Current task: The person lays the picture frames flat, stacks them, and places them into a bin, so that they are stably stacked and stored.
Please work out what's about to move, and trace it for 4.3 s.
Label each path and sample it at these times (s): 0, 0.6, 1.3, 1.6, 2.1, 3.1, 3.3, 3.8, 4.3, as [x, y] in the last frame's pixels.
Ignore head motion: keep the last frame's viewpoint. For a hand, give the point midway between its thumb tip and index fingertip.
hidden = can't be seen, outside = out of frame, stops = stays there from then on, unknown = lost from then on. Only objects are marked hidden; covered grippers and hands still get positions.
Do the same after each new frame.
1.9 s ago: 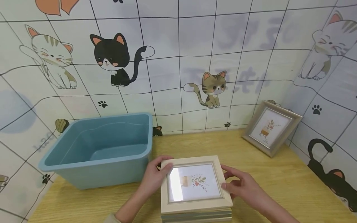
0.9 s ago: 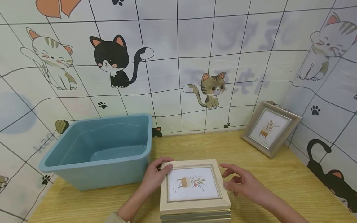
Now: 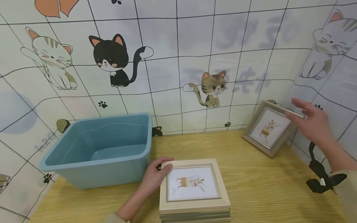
silver-gray picture frame: [270, 128] [270, 128] [267, 131] [268, 132] [262, 129] [208, 157] [201, 163] [198, 165] [202, 167]
left hand: [175, 163] [174, 162] [175, 162] [175, 162] [174, 156] [189, 141] [191, 138] [188, 142] [190, 147]
right hand: [291, 106] [291, 105] [286, 111] [288, 112] [287, 110] [233, 127] [225, 132] [223, 136] [228, 138]

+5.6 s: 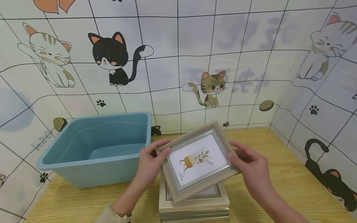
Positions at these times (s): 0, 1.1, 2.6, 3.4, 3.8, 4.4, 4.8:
silver-gray picture frame: [196, 160] [195, 177] [192, 179] stops
left hand: [174, 145] [176, 155] [174, 156] [181, 147] [163, 133] [76, 126] [46, 139]
right hand: [230, 148] [225, 173] [223, 176] [228, 143] [202, 131] [150, 132] [137, 131]

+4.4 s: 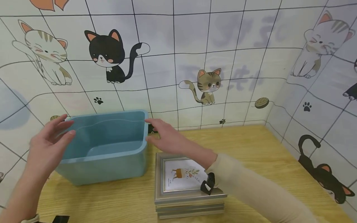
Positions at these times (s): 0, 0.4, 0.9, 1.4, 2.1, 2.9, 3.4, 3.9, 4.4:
blue plastic bin: [99, 147] [99, 147] [100, 146] [107, 145] [116, 142] [131, 139] [143, 137] [161, 134] [170, 133]
left hand: [73, 123] [43, 137] [53, 141] [62, 142] [73, 141] [90, 137] [105, 133] [123, 129] unknown
right hand: [147, 129] [134, 128] [141, 131] [149, 129] [158, 125] [171, 124] [183, 123] [198, 121] [209, 120]

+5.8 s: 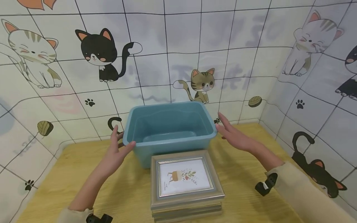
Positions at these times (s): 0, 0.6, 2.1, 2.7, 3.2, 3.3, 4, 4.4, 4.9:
left hand: [127, 132] [138, 165] [159, 172] [159, 172] [160, 172] [160, 172] [160, 171] [159, 174] [159, 179]
right hand: [220, 119] [222, 153] [212, 169] [212, 169] [213, 169] [213, 169] [213, 169] [214, 170] [215, 172]

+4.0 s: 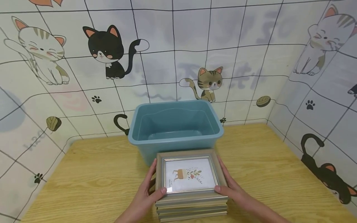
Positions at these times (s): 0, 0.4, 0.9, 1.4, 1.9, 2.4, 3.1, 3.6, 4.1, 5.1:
cream wooden picture frame: [192, 205] [192, 207] [192, 213] [193, 213] [193, 213] [192, 208] [194, 210] [194, 209] [195, 204] [196, 173]
silver-gray picture frame: [190, 175] [190, 176] [190, 180] [191, 180] [191, 180] [190, 176] [191, 176] [190, 171] [187, 163] [186, 135]
stack of picture frames: [192, 211] [192, 213] [192, 217] [193, 218] [193, 218] [192, 215] [194, 217] [195, 218] [196, 216] [197, 189]
left hand: [164, 170] [164, 172] [163, 178] [164, 178] [164, 177] [163, 173] [163, 169] [159, 166] [153, 157] [150, 128]
right hand: [219, 169] [219, 171] [221, 173] [222, 174] [222, 174] [220, 171] [223, 169] [224, 162] [225, 155] [228, 124]

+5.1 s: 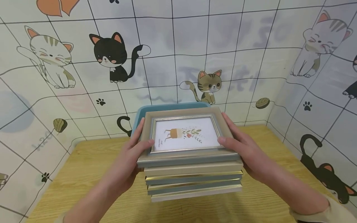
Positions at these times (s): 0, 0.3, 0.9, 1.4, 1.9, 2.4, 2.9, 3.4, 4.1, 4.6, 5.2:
cream wooden picture frame: [194, 169] [193, 157] [186, 136] [180, 126] [176, 117] [177, 124] [177, 128] stops
silver-gray picture frame: [185, 134] [186, 124] [180, 109] [175, 103] [172, 98] [174, 106] [174, 109] stops
stack of picture frames: [195, 184] [194, 171] [187, 149] [181, 138] [177, 128] [178, 131] [177, 134] stops
left hand: [151, 128] [152, 119] [151, 104] [149, 100] [150, 93] [154, 103] [157, 108] stops
right hand: [225, 124] [223, 114] [212, 100] [204, 96] [200, 93] [199, 102] [198, 105] stops

